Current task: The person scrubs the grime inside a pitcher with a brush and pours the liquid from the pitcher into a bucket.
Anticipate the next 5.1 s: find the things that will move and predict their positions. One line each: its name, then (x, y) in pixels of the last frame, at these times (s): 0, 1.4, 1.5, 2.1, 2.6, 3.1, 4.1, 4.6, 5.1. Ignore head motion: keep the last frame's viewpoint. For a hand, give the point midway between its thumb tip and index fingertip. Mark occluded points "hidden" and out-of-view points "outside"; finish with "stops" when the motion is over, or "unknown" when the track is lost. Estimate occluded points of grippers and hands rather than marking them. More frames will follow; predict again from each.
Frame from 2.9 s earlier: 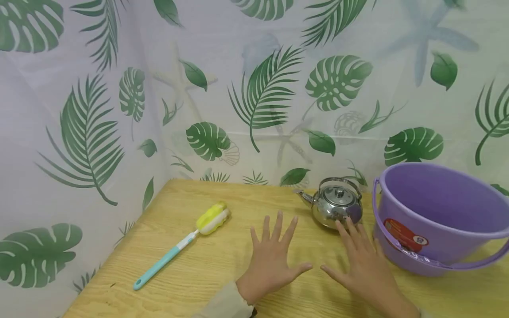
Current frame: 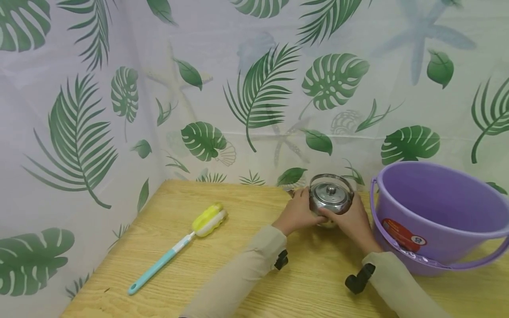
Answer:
stainless steel teapot: (330, 201) (329, 235) stops
round steel teapot lid: (331, 192) (329, 224) stops
left hand: (320, 198) (318, 229) (318, 229) (317, 229) (313, 226) (320, 215) (312, 216) (316, 226) (318, 229)
right hand: (334, 194) (336, 227) (337, 227) (348, 219) (349, 216) (354, 219) (341, 220) (339, 224) (337, 224)

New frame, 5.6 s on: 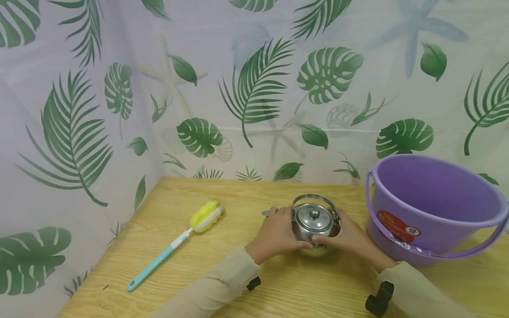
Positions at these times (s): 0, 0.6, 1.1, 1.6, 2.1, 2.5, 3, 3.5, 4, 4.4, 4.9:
left hand: (306, 222) (300, 220) (293, 212) (312, 208) (316, 208) (316, 208) (315, 209) (315, 208) (315, 207) stops
right hand: (323, 216) (327, 207) (333, 208) stops

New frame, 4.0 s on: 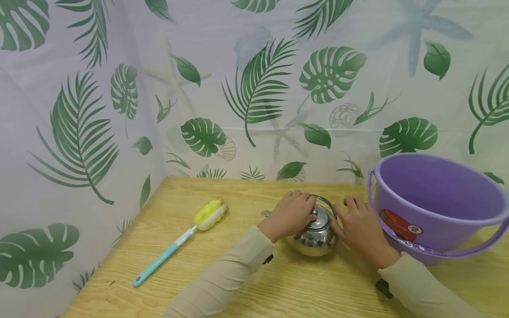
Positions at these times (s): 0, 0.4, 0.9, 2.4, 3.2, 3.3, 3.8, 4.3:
round steel teapot lid: (315, 216) (315, 215) (316, 213) (283, 198) (260, 195) (258, 195) stops
left hand: (317, 206) (318, 204) (317, 203) (289, 191) (267, 189) stops

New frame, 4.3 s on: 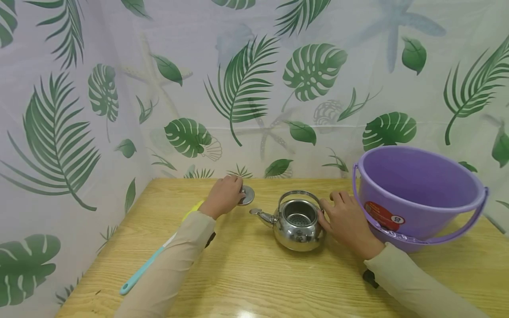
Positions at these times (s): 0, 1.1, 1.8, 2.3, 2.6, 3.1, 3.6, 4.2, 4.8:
round steel teapot lid: (244, 195) (241, 205) (240, 209) stops
left hand: (252, 189) (248, 198) (247, 202) (248, 202) (248, 203) (250, 200) (253, 196) (261, 189) (292, 203)

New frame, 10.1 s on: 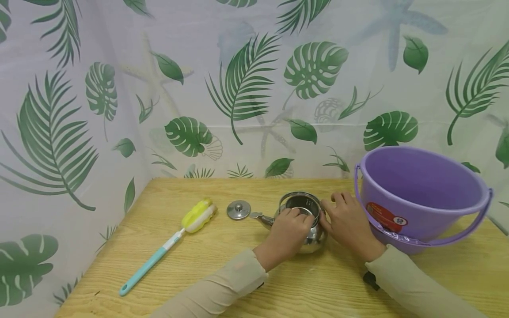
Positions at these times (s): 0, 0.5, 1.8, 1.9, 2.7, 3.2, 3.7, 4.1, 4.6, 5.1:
steel tea strainer basket: (301, 207) (304, 204) (258, 175) (254, 174) (252, 176) (258, 184) (263, 192) (266, 195) stops
left hand: (312, 217) (314, 213) (273, 186) (270, 184) (266, 184) (272, 192) (274, 199) (275, 203) (275, 206) (271, 203)

